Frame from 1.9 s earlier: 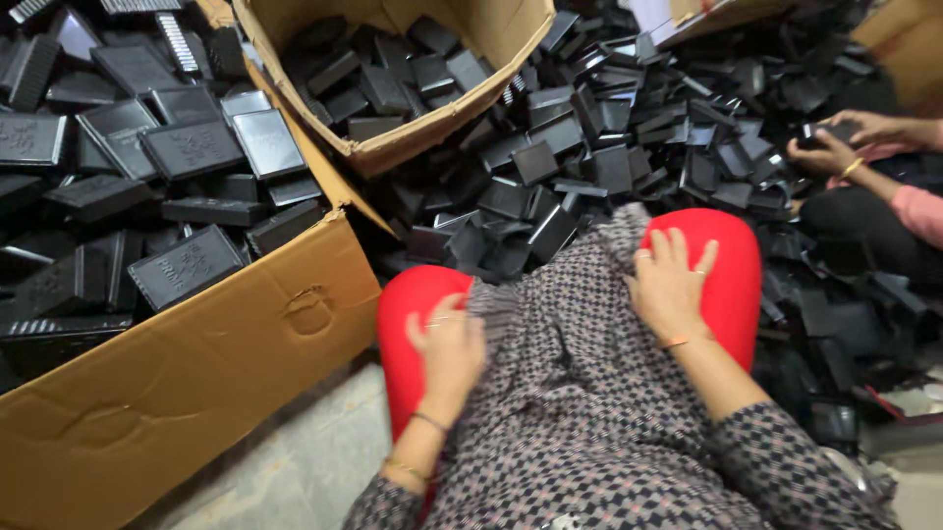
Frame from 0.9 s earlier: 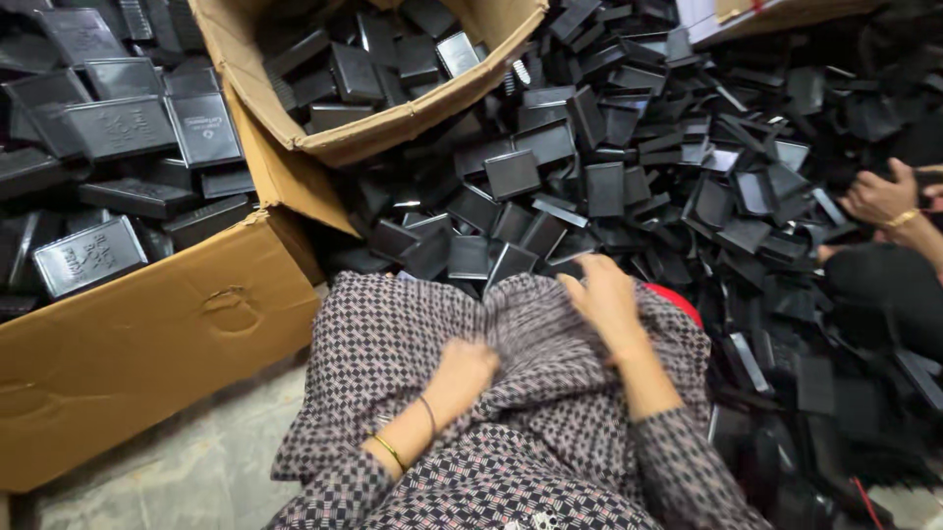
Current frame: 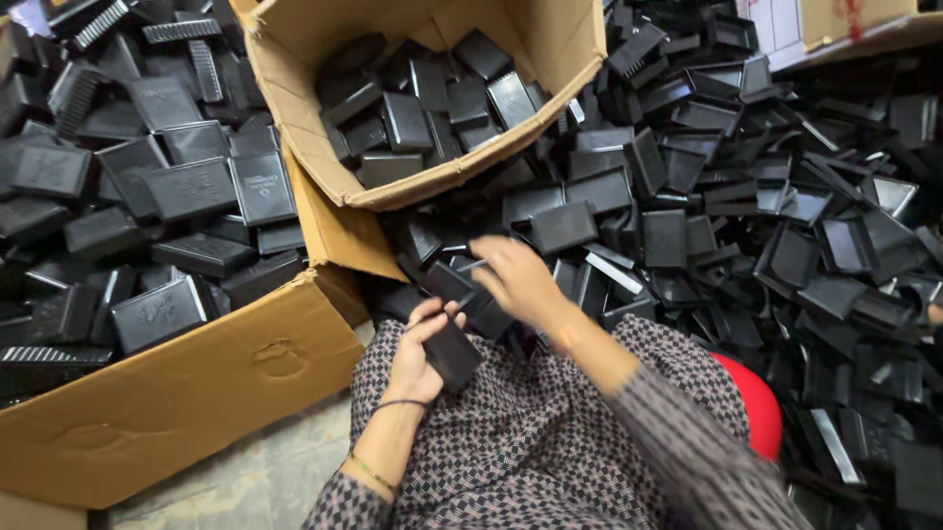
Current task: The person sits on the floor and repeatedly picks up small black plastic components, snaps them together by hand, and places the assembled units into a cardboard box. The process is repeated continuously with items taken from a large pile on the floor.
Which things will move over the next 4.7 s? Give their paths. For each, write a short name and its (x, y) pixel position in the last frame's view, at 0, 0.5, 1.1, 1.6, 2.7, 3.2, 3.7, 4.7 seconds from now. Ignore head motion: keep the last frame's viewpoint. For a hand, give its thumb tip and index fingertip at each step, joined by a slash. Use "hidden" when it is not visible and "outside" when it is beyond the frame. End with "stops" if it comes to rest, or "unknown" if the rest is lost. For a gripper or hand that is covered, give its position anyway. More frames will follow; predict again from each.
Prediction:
black plastic case base: (449, 350) (468, 361) (495, 323) (462, 326) hidden hidden hidden hidden
black plastic case lid: (479, 277) (488, 311) (511, 318) (476, 321) hidden hidden hidden hidden
black plastic case base: hidden hidden hidden hidden (533, 288) (489, 326) (511, 346) (499, 348)
black plastic case lid: hidden hidden hidden hidden hidden (654, 238) (530, 294) (508, 341)
left hand: (442, 319)/(437, 306) (466, 299)/(479, 299) (469, 265)/(508, 273) (427, 274)/(464, 289) (532, 261)/(514, 269) (485, 282)/(490, 270) (520, 285)/(531, 285) (475, 291)/(486, 313)
right hand: (480, 280)/(478, 253) (506, 294)/(510, 273) (520, 358)/(529, 319) (491, 372)/(516, 325) (626, 290)/(631, 287) (641, 245)/(693, 226) (531, 331)/(563, 281) (512, 379)/(519, 348)

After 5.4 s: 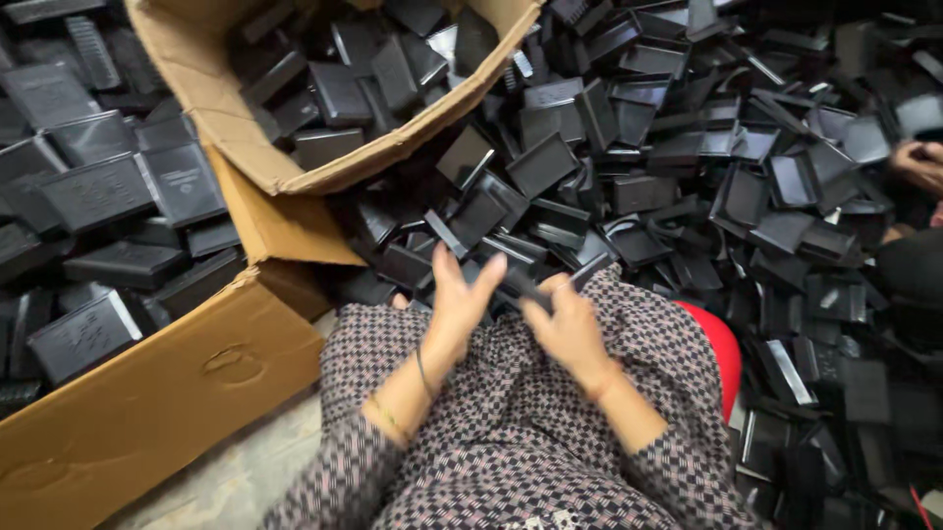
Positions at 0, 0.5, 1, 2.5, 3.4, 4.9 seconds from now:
black plastic case base: (519, 284) (432, 327) (472, 314) hidden hidden hidden
black plastic case lid: hidden (645, 168) (485, 274) (334, 98) stops
black plastic case lid: hidden hidden hidden hidden (501, 285) (338, 40)
left hand: (502, 260)/(454, 230) (425, 282)/(434, 271) (428, 243)/(480, 244) (447, 283)/(448, 256) (417, 255)/(473, 246) (452, 278)/(458, 254)
right hand: (517, 309)/(534, 300) (632, 191)/(629, 162) (491, 290)/(496, 245) (465, 255)/(461, 242) (499, 313)/(510, 278) (475, 218)/(482, 202)

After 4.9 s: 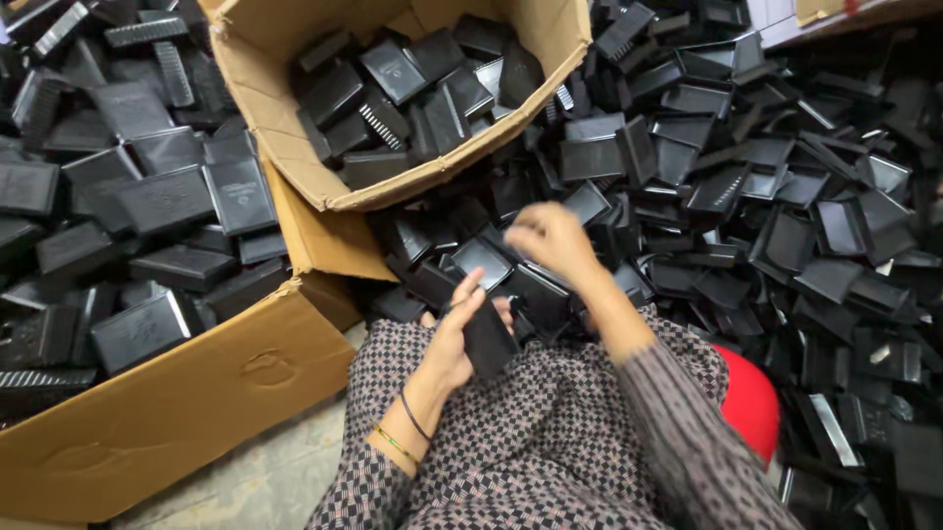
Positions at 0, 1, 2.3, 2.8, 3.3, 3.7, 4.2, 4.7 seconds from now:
black plastic case lid: hidden (510, 317) (402, 69) stops
black plastic case base: hidden hidden (542, 294) (518, 350) (475, 375) (506, 345) (491, 316) (500, 341)
black plastic case lid: hidden hidden hidden hidden (516, 251) (532, 307) (543, 288) (508, 334)
left hand: (482, 301)/(488, 278) (454, 271)/(497, 267) (492, 310)/(489, 305) (510, 326)/(503, 305) (460, 320)/(482, 313) (515, 286)/(512, 281) (454, 255)/(498, 263) (459, 278)/(495, 294)
right hand: (508, 244)/(516, 228) (498, 351)/(509, 310) (539, 311)/(564, 280) (519, 376)/(538, 350) (498, 244)/(515, 240) (527, 327)/(542, 307) (541, 303)/(551, 273) (510, 370)/(518, 328)

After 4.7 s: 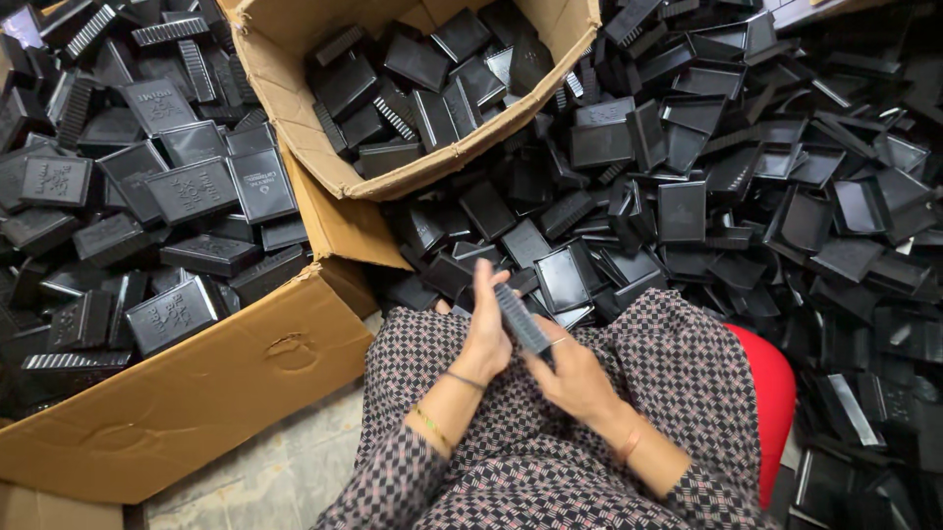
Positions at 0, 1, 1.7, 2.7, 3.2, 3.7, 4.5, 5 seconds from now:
black plastic case lid: (523, 318) (484, 40) stops
black plastic case base: hidden (476, 304) (452, 320) (474, 317) (424, 196) hidden hidden hidden
black plastic case lid: hidden hidden (534, 232) (483, 305) (425, 185) (384, 39) stops
black plastic case base: hidden hidden hidden hidden hidden (483, 259) (419, 346) (491, 310)
black plastic case lid: hidden hidden hidden hidden hidden hidden (442, 233) (490, 268)
left hand: (474, 263)/(509, 280) (453, 262)/(453, 242) (407, 269)/(450, 264) (431, 264)/(471, 269) (443, 204)/(395, 191) (482, 310)/(474, 298) (371, 302)/(409, 294) (449, 264)/(486, 264)
right hand: (526, 353)/(533, 311) (494, 280)/(493, 281) (518, 253)/(526, 222) (499, 346)/(504, 300) (522, 302)/(528, 278) (497, 266)/(506, 250) (441, 254)/(441, 220) (497, 285)/(498, 259)

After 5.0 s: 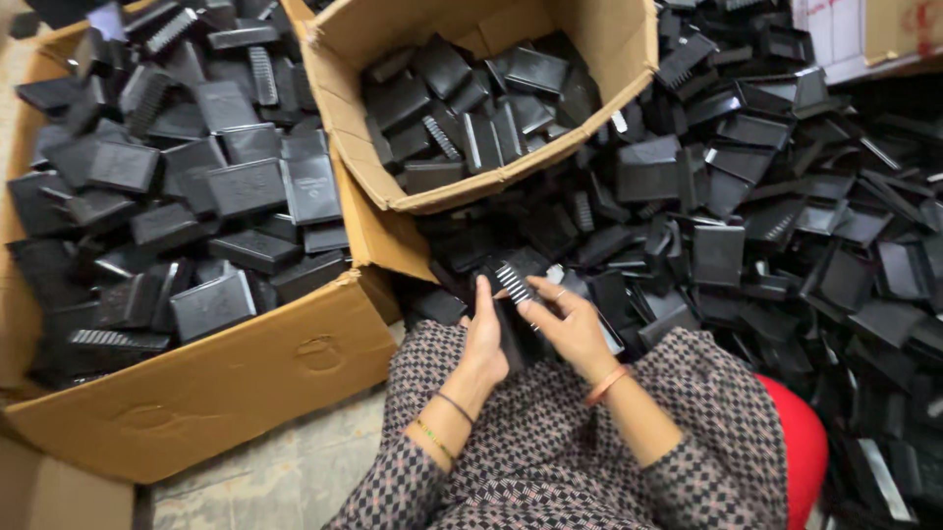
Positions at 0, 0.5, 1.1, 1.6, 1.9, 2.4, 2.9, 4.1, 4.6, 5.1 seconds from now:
black plastic case base: (513, 333) (538, 330) hidden hidden hidden hidden hidden hidden hidden hidden
black plastic case lid: (519, 291) (548, 322) (438, 67) stops
black plastic case base: hidden hidden (480, 246) (477, 330) (473, 375) (519, 351) (494, 356) (499, 335) (501, 349) (507, 341)
black plastic case lid: hidden hidden hidden hidden (511, 260) (532, 332) (503, 345) (510, 324) (511, 333) (514, 331)
left hand: (477, 282)/(512, 286) (523, 282)/(525, 297) (493, 237)/(457, 215) (474, 294)/(469, 275) (443, 314)/(475, 323) (487, 284)/(514, 293) (458, 300)/(496, 313) (466, 289)/(487, 286) (469, 294)/(502, 292) (473, 289)/(490, 307)
right hand: (524, 309)/(526, 283) (551, 363)/(557, 336) (508, 287)/(515, 266) (510, 264)/(534, 249) (490, 266)/(535, 240) (530, 357)/(537, 322) (502, 390)/(511, 336) (497, 368)/(515, 328) (510, 357)/(513, 326) (516, 373)/(523, 345)

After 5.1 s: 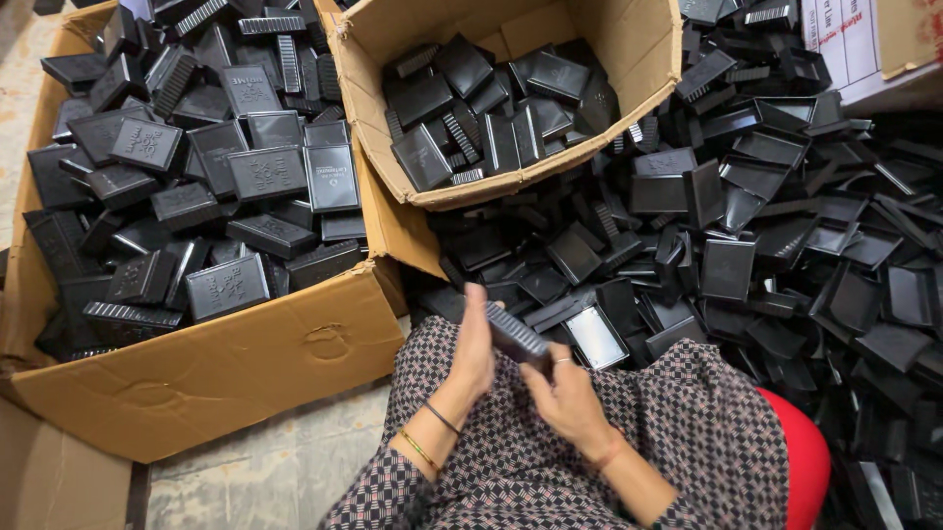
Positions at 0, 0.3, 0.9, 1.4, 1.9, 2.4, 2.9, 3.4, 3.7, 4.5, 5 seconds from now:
black plastic case base: (513, 342) (502, 198) hidden hidden hidden hidden hidden hidden hidden hidden hidden
black plastic case lid: (519, 333) (502, 186) (415, 103) stops
black plastic case base: hidden (548, 289) (482, 333) (466, 368) (522, 350) (501, 344) (496, 347) (503, 363) (505, 361) (511, 358) (498, 359)
black plastic case lid: hidden hidden hidden (535, 283) (543, 295) (510, 334) (504, 337) (512, 353) (515, 349) (520, 347) (504, 353)
left hand: (482, 288)/(497, 308) (492, 179)/(447, 179) (472, 289)/(496, 310) (455, 320)/(453, 330) (524, 278)/(546, 292) (468, 274)/(509, 289) (462, 284)/(508, 290) (496, 291)/(518, 314) (501, 296)/(523, 312) (489, 297)/(525, 302) (464, 291)/(503, 312)
right hand: (520, 375)/(528, 347) (534, 303)/(546, 285) (498, 354)/(494, 344) (518, 284)/(523, 269) (536, 332)/(562, 284) (513, 368)/(520, 328) (515, 365)/(518, 330) (520, 379)/(521, 343) (522, 383)/(523, 342) (524, 382)/(528, 342) (503, 398)/(519, 347)

